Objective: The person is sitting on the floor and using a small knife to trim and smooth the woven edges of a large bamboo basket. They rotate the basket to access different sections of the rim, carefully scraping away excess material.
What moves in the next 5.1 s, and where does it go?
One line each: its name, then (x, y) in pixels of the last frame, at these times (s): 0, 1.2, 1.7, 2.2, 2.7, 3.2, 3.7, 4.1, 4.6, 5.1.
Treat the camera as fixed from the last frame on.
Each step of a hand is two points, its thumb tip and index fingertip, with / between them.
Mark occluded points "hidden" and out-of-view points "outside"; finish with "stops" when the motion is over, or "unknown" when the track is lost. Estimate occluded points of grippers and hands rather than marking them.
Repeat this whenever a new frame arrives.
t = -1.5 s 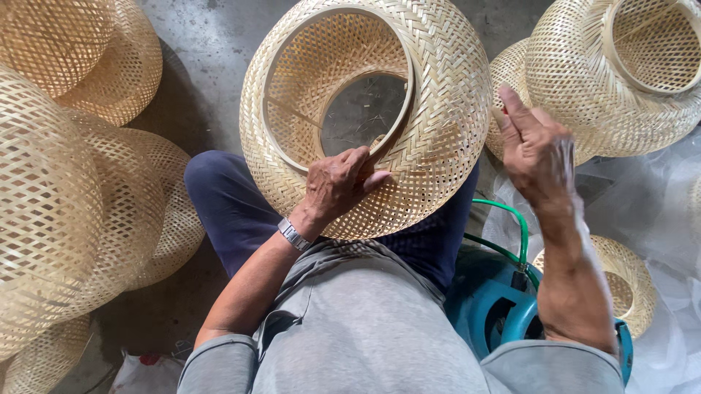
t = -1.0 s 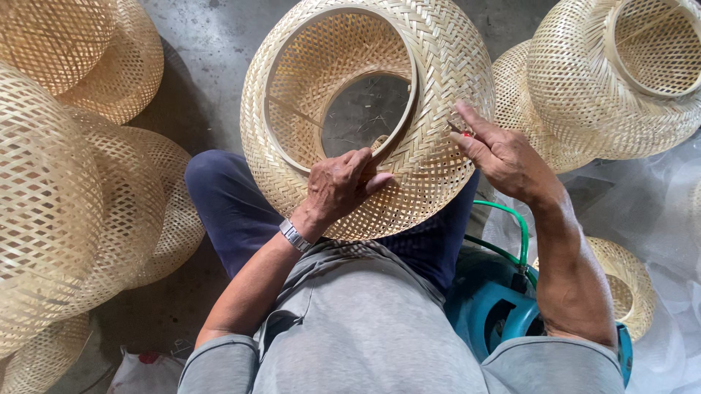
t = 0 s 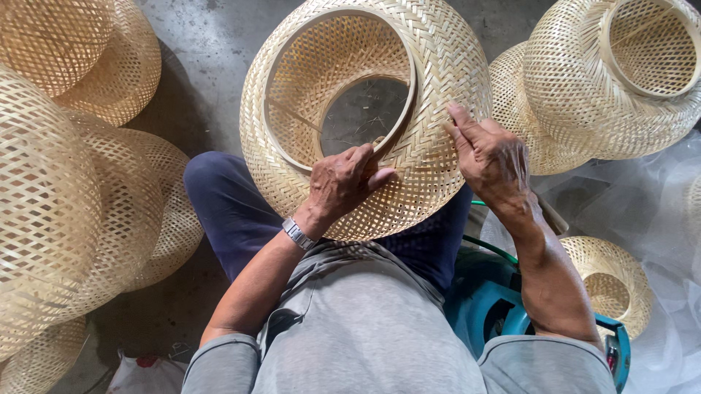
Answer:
round woven bamboo basket: (366, 113) (366, 114) (365, 114) (364, 115) (373, 112) (375, 127) (382, 132) (369, 117) stops
knife with wooden handle and red band: (506, 173) (510, 176) (522, 170) (520, 153) (535, 134) (520, 133) (504, 158) (490, 184) (494, 206) (497, 206)
left hand: (394, 174)/(368, 163) (394, 174)/(369, 166) (394, 175)/(368, 168) (394, 174)/(370, 164) (397, 190)/(371, 179) (365, 149)/(376, 124) (350, 83)/(371, 107) (354, 101)/(375, 103) (370, 108)/(395, 105) (377, 110)/(401, 103)
right hand: (447, 131)/(449, 106) (449, 146)/(443, 121) (462, 134)/(461, 101) (468, 113)/(463, 83) (517, 68)/(498, 93) (478, 91)/(475, 80) (451, 141)/(470, 113) (456, 158)/(466, 120) (416, 190)/(429, 130) (410, 181)/(408, 142)

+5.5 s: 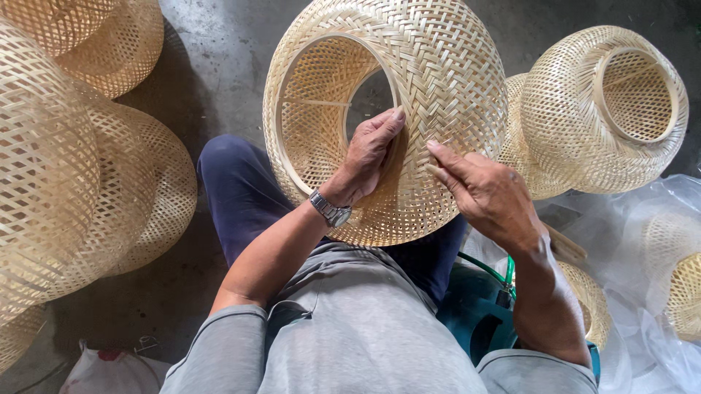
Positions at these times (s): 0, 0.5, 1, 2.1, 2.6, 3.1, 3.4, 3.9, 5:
round woven bamboo basket: (386, 117) (382, 116) (406, 124) (426, 139) (401, 127) (399, 113) (399, 87) (403, 94) (402, 84)
knife with wooden handle and red band: (504, 206) (514, 192) (565, 181) (583, 151) (573, 177) (528, 204) (501, 224) (511, 221) (524, 205)
left hand: (398, 113)/(418, 112) (398, 113)/(419, 113) (411, 100)/(417, 121) (442, 121)/(429, 147) (411, 102)/(427, 97) (412, 66)/(424, 72) (414, 68)/(414, 87) (421, 123)/(426, 97) (436, 165)/(438, 123)
right hand: (435, 175)/(430, 146) (448, 161)/(440, 138) (472, 182)/(460, 128) (482, 132)/(470, 96) (546, 123)/(550, 135) (513, 160)/(505, 143) (486, 180)/(479, 173) (502, 177)/(509, 162) (460, 168)/(465, 130)

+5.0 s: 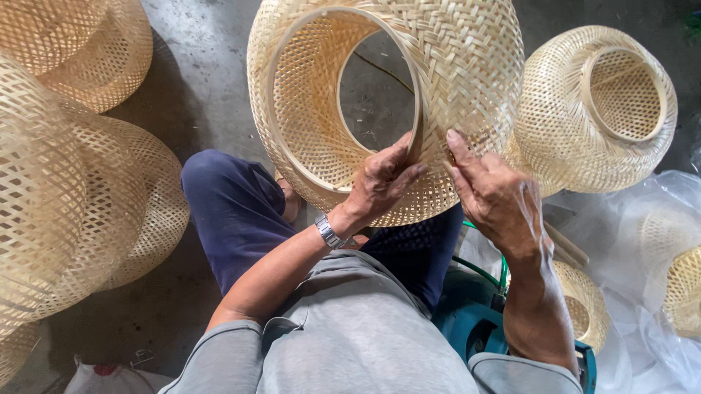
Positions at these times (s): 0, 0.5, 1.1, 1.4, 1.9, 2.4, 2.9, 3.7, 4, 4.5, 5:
round woven bamboo basket: (386, 90) (385, 88) (392, 86) (406, 79) (438, 76) (448, 75) (376, 47) (353, 89) (349, 91) (369, 82) (364, 81)
knife with wooden handle and red band: (513, 206) (507, 216) (532, 217) (544, 161) (549, 128) (554, 140) (540, 127) (504, 136) (498, 143) (488, 171) (430, 219)
left hand: (424, 169)/(424, 128) (426, 168)/(424, 125) (429, 176)/(427, 130) (450, 190)/(450, 143) (465, 167)/(460, 125) outside (388, 22)/(392, 45) (367, 74)/(373, 90) (361, 79)/(369, 92) (317, 76)/(340, 80) (280, 83)/(311, 78)
right hand: (448, 171)/(450, 134) (456, 186)/(463, 144) (530, 161)/(540, 139) (481, 131)/(532, 94) (504, 73)/(530, 35) (513, 89)/(541, 43) (500, 83)/(528, 29) (445, 92)/(451, 53) (433, 101)/(432, 69) (508, 104)/(489, 110) (429, 163)/(421, 186)

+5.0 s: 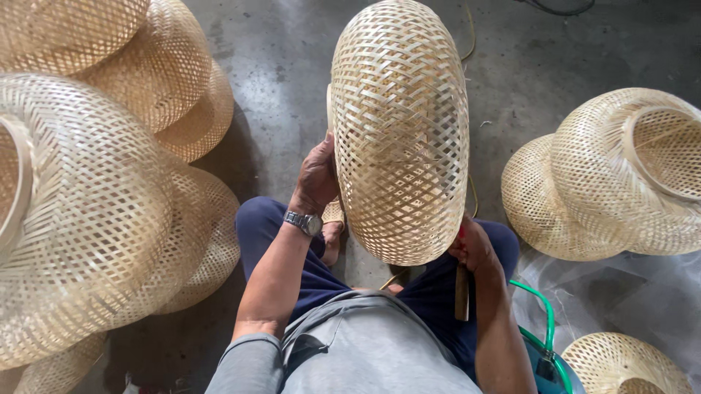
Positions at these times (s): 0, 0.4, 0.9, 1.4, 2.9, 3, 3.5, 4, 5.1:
round woven bamboo basket: (399, 131) (390, 141) (387, 159) (382, 170) (378, 165) stops
knife with wooden handle and red band: (462, 260) (456, 262) (464, 249) (453, 245) (478, 179) (479, 180) (464, 154) (472, 196) (465, 167)
left hand: (327, 133)/(353, 129) (321, 135)/(344, 131) (320, 140)/(340, 137) (319, 144)/(341, 143) (372, 153)/(368, 133) stops
right hand: (461, 205)/(454, 228) (453, 206)/(446, 233) (464, 199)/(447, 213) (444, 196)/(441, 214) (402, 185)/(395, 146) (405, 181)/(400, 155) (395, 133)/(390, 114) (409, 184)/(406, 145) (399, 144)/(391, 124)

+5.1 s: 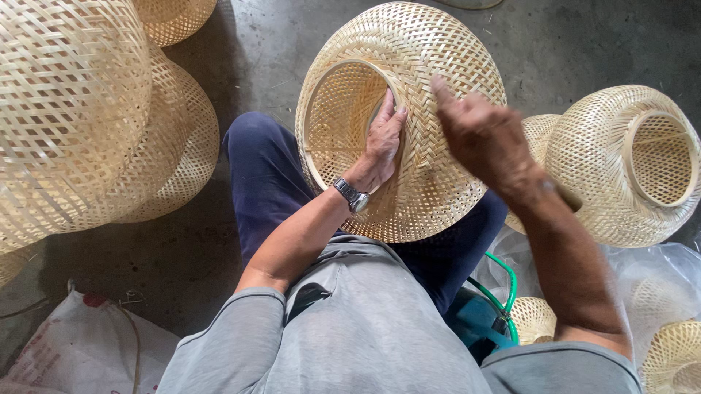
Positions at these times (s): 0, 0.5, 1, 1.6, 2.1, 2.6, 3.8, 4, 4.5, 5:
round woven bamboo basket: (401, 123) (403, 123) (406, 122) (411, 116) (408, 129) (414, 128) (408, 109) (408, 109) (411, 114) (404, 114)
knife with wooden handle and red band: (509, 151) (569, 122) (539, 149) (475, 206) (471, 200) (471, 202) (510, 207) (510, 208) (511, 210) (514, 197)
left hand: (403, 108)/(397, 83) (398, 105)/(397, 79) (382, 91)/(389, 69) (357, 68)/(371, 51) (344, 83)/(350, 75) (351, 96)/(372, 102) (331, 106)/(355, 115) stops
right hand: (444, 108)/(440, 83) (522, 83)/(536, 51) (514, 99)/(524, 75) (486, 155)/(472, 175) (474, 166)/(457, 176) (468, 169)/(463, 180) (465, 175)/(495, 130) (461, 171)/(492, 122) (459, 171)/(493, 119) (501, 146)/(519, 116)

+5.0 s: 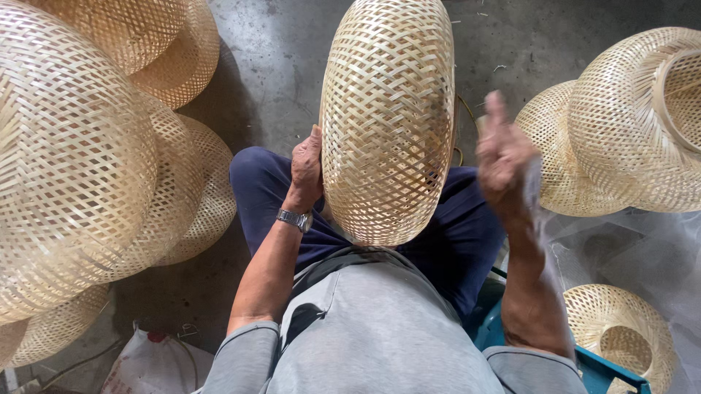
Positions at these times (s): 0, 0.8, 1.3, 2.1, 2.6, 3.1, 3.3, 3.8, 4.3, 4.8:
round woven bamboo basket: (388, 116) (378, 119) (373, 123) (400, 123) (404, 121) (385, 126) (385, 128) (406, 118) (408, 120) (403, 128)
knife with wooden handle and red band: (509, 181) (459, 205) (454, 194) (472, 176) (482, 173) (462, 184) (460, 182) (471, 177) (482, 178) (475, 181)
left hand: (314, 130)/(338, 132) (307, 124)/(333, 124) (302, 121)/(328, 121) (329, 132)/(349, 123) (332, 123)/(349, 112) (316, 109)/(337, 107) (317, 110)/(336, 108) (334, 123)/(353, 128) (334, 113)/(352, 111) (335, 114)/(348, 104)
right hand: (484, 129)/(496, 94) (451, 156)/(440, 170) (439, 158)/(437, 171) (467, 125)/(461, 134) (483, 122)/(468, 130) (450, 148)/(444, 148) (449, 146)/(442, 147) (464, 132)/(461, 136) (478, 131)/(467, 139) (470, 134)/(461, 141)

